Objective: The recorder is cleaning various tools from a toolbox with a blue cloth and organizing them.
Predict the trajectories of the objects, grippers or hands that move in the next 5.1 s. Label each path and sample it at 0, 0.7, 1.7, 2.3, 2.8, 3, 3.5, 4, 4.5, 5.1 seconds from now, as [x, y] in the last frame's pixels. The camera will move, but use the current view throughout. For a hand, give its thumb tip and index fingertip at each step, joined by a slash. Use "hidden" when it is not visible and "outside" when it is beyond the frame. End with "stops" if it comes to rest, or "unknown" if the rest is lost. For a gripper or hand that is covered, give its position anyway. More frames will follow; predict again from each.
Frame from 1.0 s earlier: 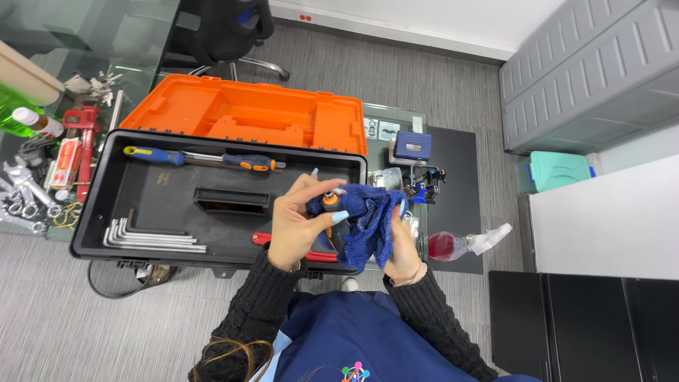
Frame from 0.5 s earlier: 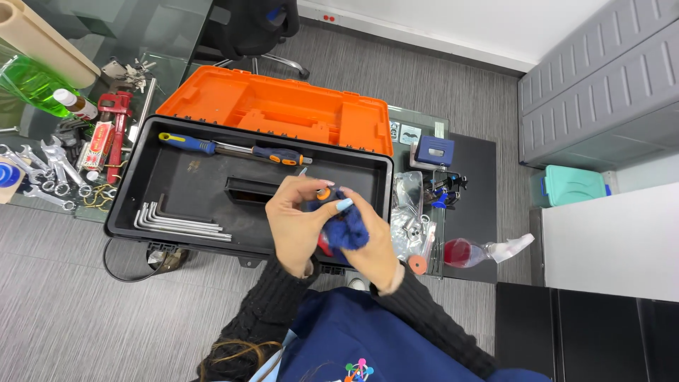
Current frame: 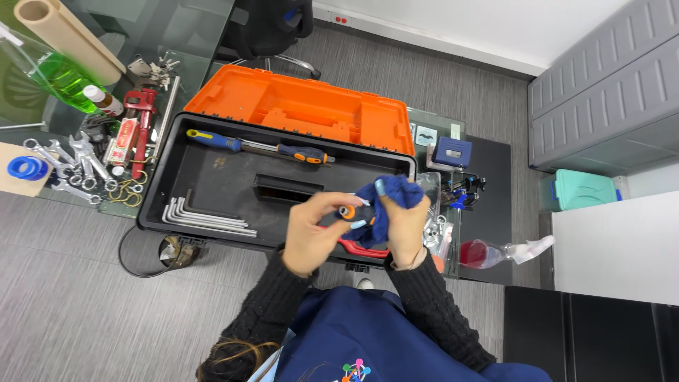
blue cloth: [384, 207] [412, 204] [513, 231] [510, 233] [513, 232] [513, 232] [516, 234] [522, 240] [530, 250] [547, 263]
black and orange screwdriver: [350, 212] [350, 203] [367, 231] [373, 237] [374, 232] [372, 232] [373, 231] [373, 230] [370, 228] [364, 228]
left hand: [352, 222]/[354, 203] [323, 208]/[321, 192] [355, 229]/[360, 219] [374, 244]/[387, 226] [377, 240]/[384, 221] [377, 241]/[382, 217] [376, 243]/[383, 220] [381, 239]/[386, 219] [373, 213]/[368, 211] [431, 213]/[435, 203]
right hand: [376, 190]/[380, 185] [447, 178]/[439, 185] [555, 215]/[539, 215] [549, 215]/[535, 211] [552, 216]/[538, 211] [551, 216]/[540, 213] [556, 219]/[544, 214] [565, 226]/[554, 220] [571, 238]/[558, 227] [588, 250]/[578, 246]

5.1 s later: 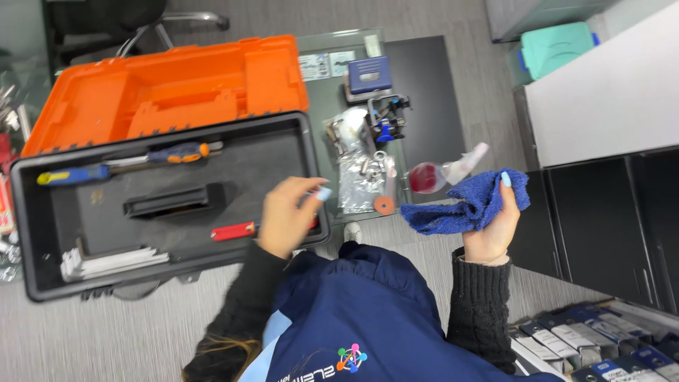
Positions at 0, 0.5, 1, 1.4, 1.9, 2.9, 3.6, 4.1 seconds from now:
blue cloth: [469, 205] [466, 242] [454, 248] [419, 209] [401, 214] [414, 230] [433, 181] [394, 202]
small silver wrench: [382, 164] [382, 164] [384, 165] [403, 170] [386, 205] [394, 216] [347, 209] [369, 211]
left hand: [321, 198]/[324, 184] [379, 180]/[374, 171] [382, 168]/[376, 167] [409, 181]/[400, 153] [387, 209]/[383, 205] [388, 216]/[392, 212] [333, 192]/[348, 183] [374, 220]/[354, 177]
right hand: [507, 179]/[497, 176] [491, 218]/[482, 215] [475, 225]/[466, 221] [443, 196]/[425, 183] [392, 207]/[393, 192] [400, 228]/[406, 214] [437, 186]/[437, 160] [390, 217]/[386, 170]

